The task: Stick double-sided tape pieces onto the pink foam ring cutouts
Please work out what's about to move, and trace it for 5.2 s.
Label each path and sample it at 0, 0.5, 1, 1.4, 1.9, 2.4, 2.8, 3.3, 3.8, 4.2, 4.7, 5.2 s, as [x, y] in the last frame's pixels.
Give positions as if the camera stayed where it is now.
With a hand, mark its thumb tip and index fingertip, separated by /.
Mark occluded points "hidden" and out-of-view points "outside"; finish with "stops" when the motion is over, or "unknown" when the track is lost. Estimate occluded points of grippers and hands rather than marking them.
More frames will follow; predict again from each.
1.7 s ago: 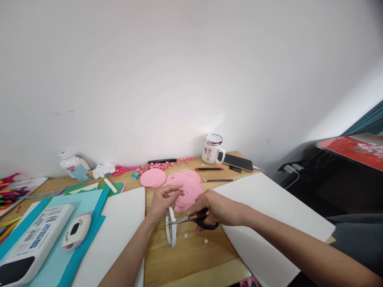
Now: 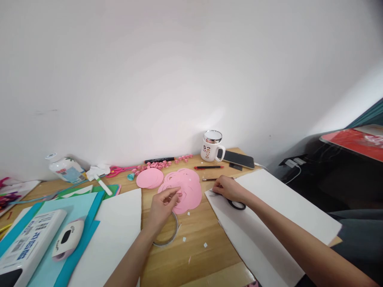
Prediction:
right hand: [215, 189]/[217, 195] [215, 186]/[219, 194] [182, 196]/[187, 200] [183, 196]/[185, 199] [184, 199]/[185, 200] [182, 192]/[182, 193] [180, 191]/[182, 195] [182, 194]/[182, 198] [182, 194]/[182, 200] stops

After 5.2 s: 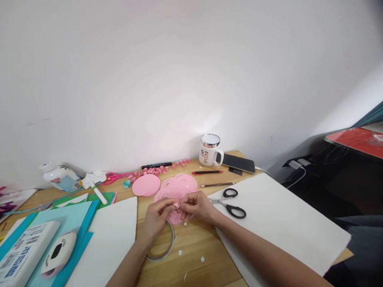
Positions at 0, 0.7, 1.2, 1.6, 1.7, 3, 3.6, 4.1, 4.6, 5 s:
small rolled pink flower: [177, 205] [174, 204] [176, 206] [176, 206] [176, 206] [176, 204] [177, 204] [191, 163] hidden hidden
left hand: [175, 206]/[180, 201] [174, 205]/[176, 199] [179, 209]/[181, 205] [179, 208]/[181, 205] [179, 209]/[181, 204] [179, 206]/[179, 206] [179, 205]/[181, 209] [168, 202]/[170, 203] [167, 203]/[160, 189] [173, 210]/[169, 197]
right hand: [178, 206]/[179, 211] [180, 207]/[177, 207] [182, 204]/[177, 205] [181, 205]/[175, 205] [180, 207]/[175, 206] [184, 205]/[176, 207] [178, 208]/[179, 209] [190, 164]/[190, 165] [190, 161]/[191, 154] [180, 195]/[178, 196]

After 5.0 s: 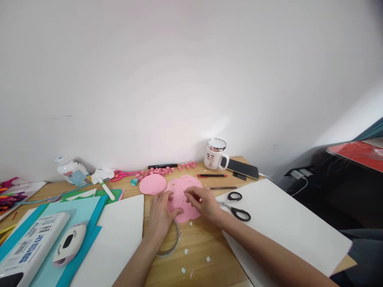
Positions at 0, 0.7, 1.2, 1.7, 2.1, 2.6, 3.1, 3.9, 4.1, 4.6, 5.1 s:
black-handled scissors: [231, 206] [231, 206] [231, 206] [231, 206] [231, 206] [233, 206] [226, 203] [209, 229] stops
pink spiral ring cutout: [180, 197] [182, 192] [184, 192] [183, 211] [181, 208] [179, 208] [181, 209] [182, 213] stops
left hand: [180, 208]/[176, 195] [183, 205]/[188, 198] [180, 197]/[180, 191] [181, 197]/[182, 193] [180, 197]/[179, 197] [177, 196]/[176, 200] [179, 197]/[178, 204] [185, 204]/[179, 188] stops
right hand: [188, 193]/[185, 195] [190, 191]/[187, 182] [189, 196]/[187, 184] [187, 198]/[187, 199] [204, 192]/[199, 190] [245, 212]/[229, 202] [231, 205]/[220, 194] [203, 238]/[202, 236] [201, 238]/[204, 237] [199, 237]/[204, 236] [199, 235]/[207, 237]

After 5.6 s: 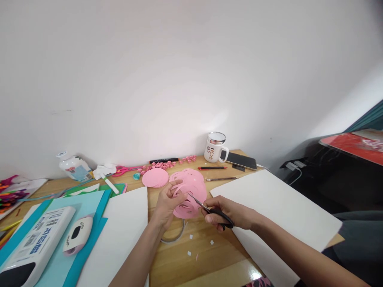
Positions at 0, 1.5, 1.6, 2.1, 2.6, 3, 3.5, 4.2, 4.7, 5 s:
black-handled scissors: [212, 213] [211, 214] [211, 214] [222, 199] [226, 195] [230, 191] stops
left hand: [189, 195]/[182, 182] [187, 192]/[179, 181] [187, 192]/[179, 181] [186, 191]/[179, 179] [183, 187]/[181, 186] [180, 186]/[177, 188] [182, 185]/[180, 187] stops
right hand: [205, 221]/[215, 222] [201, 221]/[212, 221] [202, 220]/[212, 222] [221, 212]/[218, 200] [212, 183]/[209, 183] [187, 185]/[181, 189] [190, 185]/[182, 186] [190, 188]/[183, 186] [188, 187]/[184, 188] [189, 184]/[183, 189]

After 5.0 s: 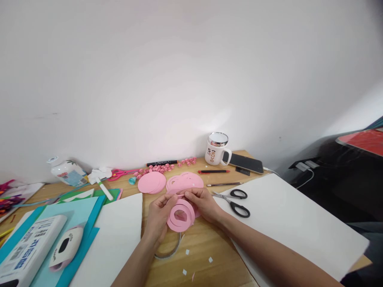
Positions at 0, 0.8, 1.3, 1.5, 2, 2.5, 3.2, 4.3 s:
right hand: [186, 193]/[179, 197] [185, 194]/[182, 197] [208, 169]/[201, 166] [216, 172]/[207, 166] [214, 171]/[208, 169] [200, 179]/[197, 175] [195, 179]/[192, 181] [187, 184]/[185, 185]

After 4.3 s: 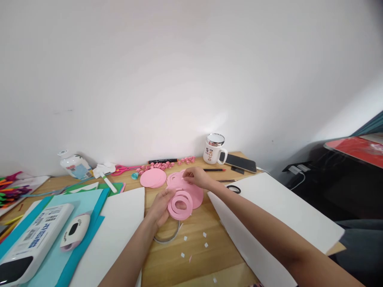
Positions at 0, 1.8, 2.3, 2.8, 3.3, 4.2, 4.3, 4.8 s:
pink spiral ring cutout: [181, 205] [180, 201] [178, 203] [178, 197] [179, 197] [180, 197] [178, 196] [181, 207]
left hand: [180, 190]/[182, 190] [177, 189]/[182, 187] [179, 187]/[180, 186] [175, 184]/[174, 185] [176, 185]/[176, 183] [180, 189]/[178, 187] [177, 187]/[177, 187] [180, 189]/[179, 193]
right hand: [186, 179]/[184, 180] outside [193, 181]/[191, 181] [179, 185]/[174, 182] [182, 184]/[178, 178] [182, 182]/[181, 178] [183, 181]/[181, 176] [183, 188]/[183, 180]

